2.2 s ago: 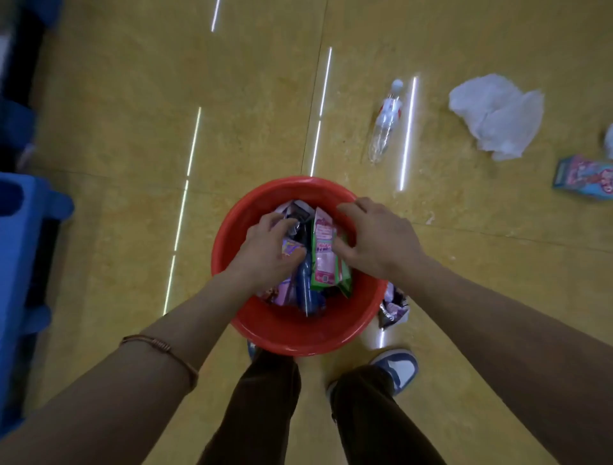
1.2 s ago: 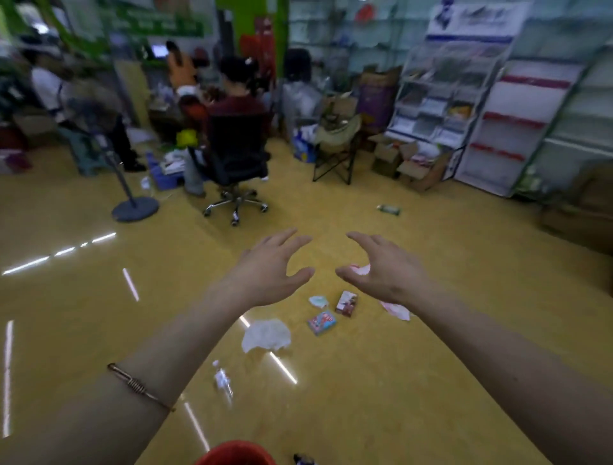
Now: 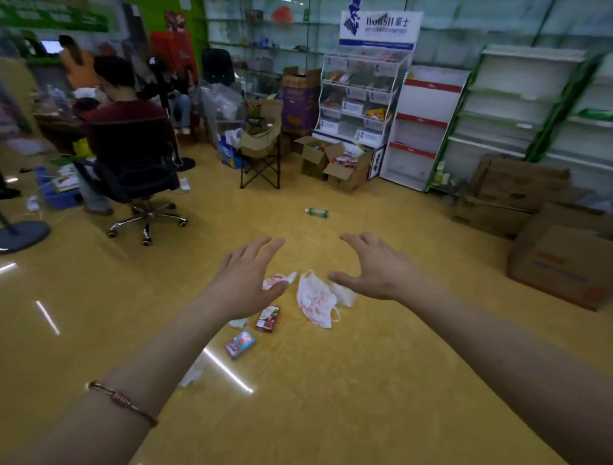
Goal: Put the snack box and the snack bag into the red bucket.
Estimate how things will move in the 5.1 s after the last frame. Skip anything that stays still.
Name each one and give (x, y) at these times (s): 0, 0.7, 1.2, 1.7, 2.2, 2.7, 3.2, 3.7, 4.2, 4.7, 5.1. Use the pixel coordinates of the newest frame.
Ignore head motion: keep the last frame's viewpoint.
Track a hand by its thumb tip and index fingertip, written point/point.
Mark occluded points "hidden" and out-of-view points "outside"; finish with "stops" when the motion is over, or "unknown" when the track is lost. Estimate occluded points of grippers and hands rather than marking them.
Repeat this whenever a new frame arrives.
blue snack box: (240, 343) (240, 343) (240, 343) (240, 343) (240, 343) (240, 343) (243, 339) (237, 288) (210, 209) (169, 163) (135, 174)
dark red snack box: (268, 318) (268, 318) (268, 318) (268, 318) (268, 318) (268, 318) (267, 315) (260, 268) (240, 191) (209, 150) (171, 159)
left hand: (289, 277)/(283, 233) (280, 217)/(276, 190) (253, 198)/(245, 177) (243, 228)/(231, 213) (243, 299)/(236, 279) (250, 339)/(238, 318) (249, 343)/(237, 328) (247, 290)/(225, 283) (226, 211)/(195, 204) (184, 172)/(147, 140) (155, 181)/(108, 150)
right hand: (329, 271)/(341, 229) (304, 217)/(303, 191) (271, 198)/(262, 180) (267, 221)/(251, 210) (266, 286)/(248, 276) (274, 319)/(253, 310) (272, 319)/(257, 310) (268, 274)/(252, 258) (247, 202)/(233, 182) (211, 159)/(198, 135) (175, 170)/(152, 143)

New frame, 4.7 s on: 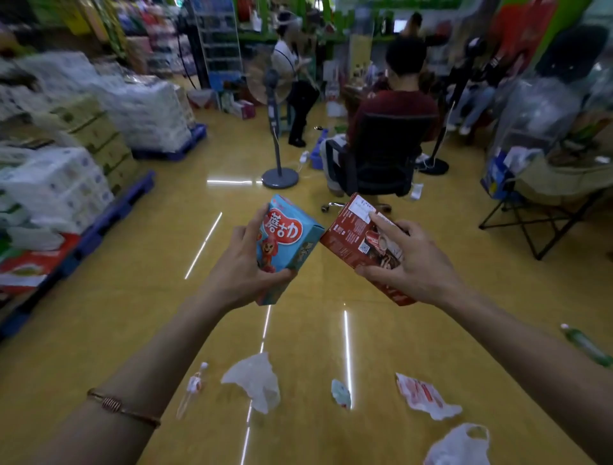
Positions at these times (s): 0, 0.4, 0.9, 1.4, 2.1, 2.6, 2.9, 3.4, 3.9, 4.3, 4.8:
blue snack box: (283, 244) (185, 261) outside hidden hidden hidden outside outside outside outside outside
dark red snack box: (369, 247) (283, 243) (126, 350) outside hidden outside outside outside outside outside outside
left hand: (291, 271)/(269, 199) (210, 283)/(159, 216) outside unknown
right hand: (358, 269)/(374, 208) (276, 264)/(281, 202) (129, 381)/(108, 298) outside unknown

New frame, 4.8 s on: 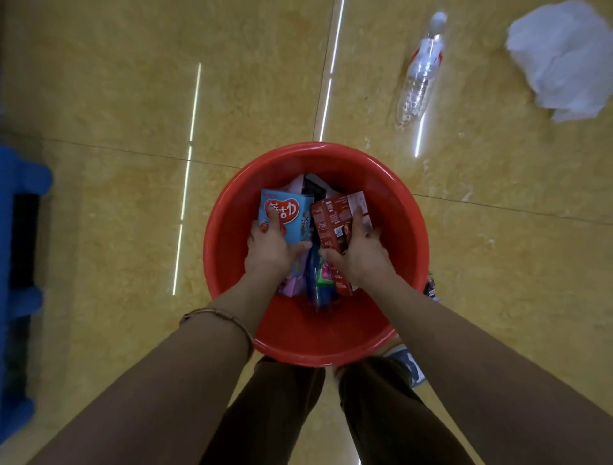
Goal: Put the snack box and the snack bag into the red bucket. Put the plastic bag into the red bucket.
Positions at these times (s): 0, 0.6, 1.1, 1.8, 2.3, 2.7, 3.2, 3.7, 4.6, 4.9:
blue snack box: (284, 225) (349, 442) (349, 442) hidden hidden hidden hidden hidden hidden hidden
dark red snack box: (343, 233) (377, 266) (377, 266) hidden hidden hidden hidden hidden hidden hidden

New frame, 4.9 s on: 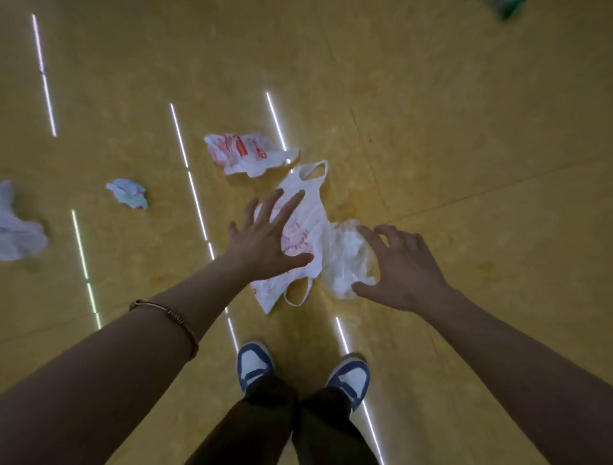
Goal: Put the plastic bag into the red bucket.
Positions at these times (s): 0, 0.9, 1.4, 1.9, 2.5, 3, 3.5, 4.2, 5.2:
crumpled clear plastic bag: (347, 258) (341, 259) (386, 225) hidden hidden hidden hidden hidden hidden
left hand: (312, 256)/(299, 189) (303, 259)/(304, 245) (288, 236)/(287, 224) unknown
right hand: (350, 284)/(360, 221) (334, 280)/(331, 256) (383, 273)/(377, 235) unknown

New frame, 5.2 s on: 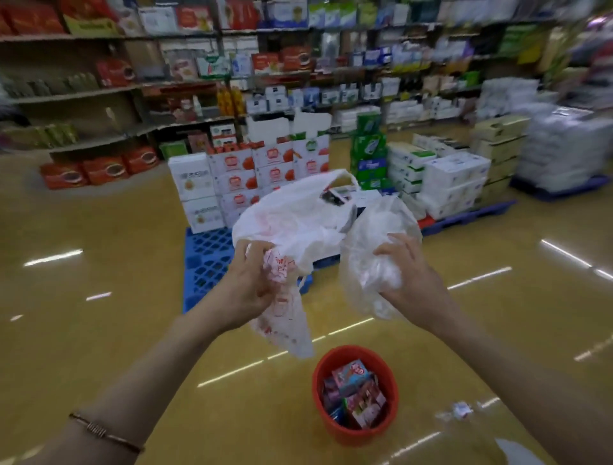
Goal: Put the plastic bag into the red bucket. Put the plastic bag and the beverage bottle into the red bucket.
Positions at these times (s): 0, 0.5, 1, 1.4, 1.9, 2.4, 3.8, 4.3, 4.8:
large white plastic bag with red print: (283, 254) (324, 262) (360, 282) (380, 313) (362, 379) (347, 391) (363, 375) stops
crumpled clear plastic bag: (377, 255) (405, 281) (413, 304) (391, 351) (368, 413) (351, 425) (360, 412) stops
left hand: (272, 285)/(275, 252) (312, 265)/(319, 254) (351, 273)/(361, 266) (364, 304)/(379, 300) (337, 365)/(357, 371) (333, 387)/(344, 390) (423, 241)/(465, 239) (422, 245)/(476, 239) (488, 418)/(602, 430)
right hand: (376, 286)/(377, 252) (390, 291)/(400, 269) (399, 304)/(415, 289) (376, 339)/(404, 340) (343, 384)/(362, 397) (332, 404)/(349, 404) (422, 279)/(468, 294) (415, 279)/(481, 299) outside

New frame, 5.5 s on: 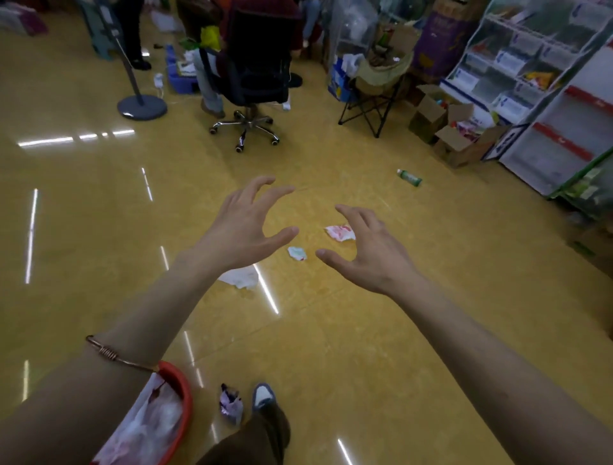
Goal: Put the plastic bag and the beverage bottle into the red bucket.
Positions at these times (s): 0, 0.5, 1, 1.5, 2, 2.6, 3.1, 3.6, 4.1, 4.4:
clear bottle with white cap: (180, 303) (180, 303) (180, 303) (180, 303) (180, 303) (179, 303) (203, 277) (168, 186) (135, 107) (114, 87)
plain white translucent plastic bag: (240, 276) (240, 276) (240, 276) (240, 276) (240, 276) (244, 279) (234, 261) (211, 180) (197, 112) (186, 80)
left hand: (297, 226)/(294, 183) (212, 169)/(196, 143) (179, 194)/(152, 180) (184, 245)/(163, 235) (201, 284)/(181, 275) (193, 305)/(169, 296) (213, 281)/(196, 275) (187, 187)/(163, 174) (167, 114)/(110, 71) (158, 103)/(78, 33)
right hand: (317, 247)/(336, 199) (244, 180)/(246, 147) (208, 176)/(196, 157) (208, 234)/(192, 220) (217, 275)/(202, 263) (241, 288)/(228, 280) (223, 252)/(223, 257) (195, 163)/(190, 169) (184, 78)/(170, 77) (182, 83)/(161, 38)

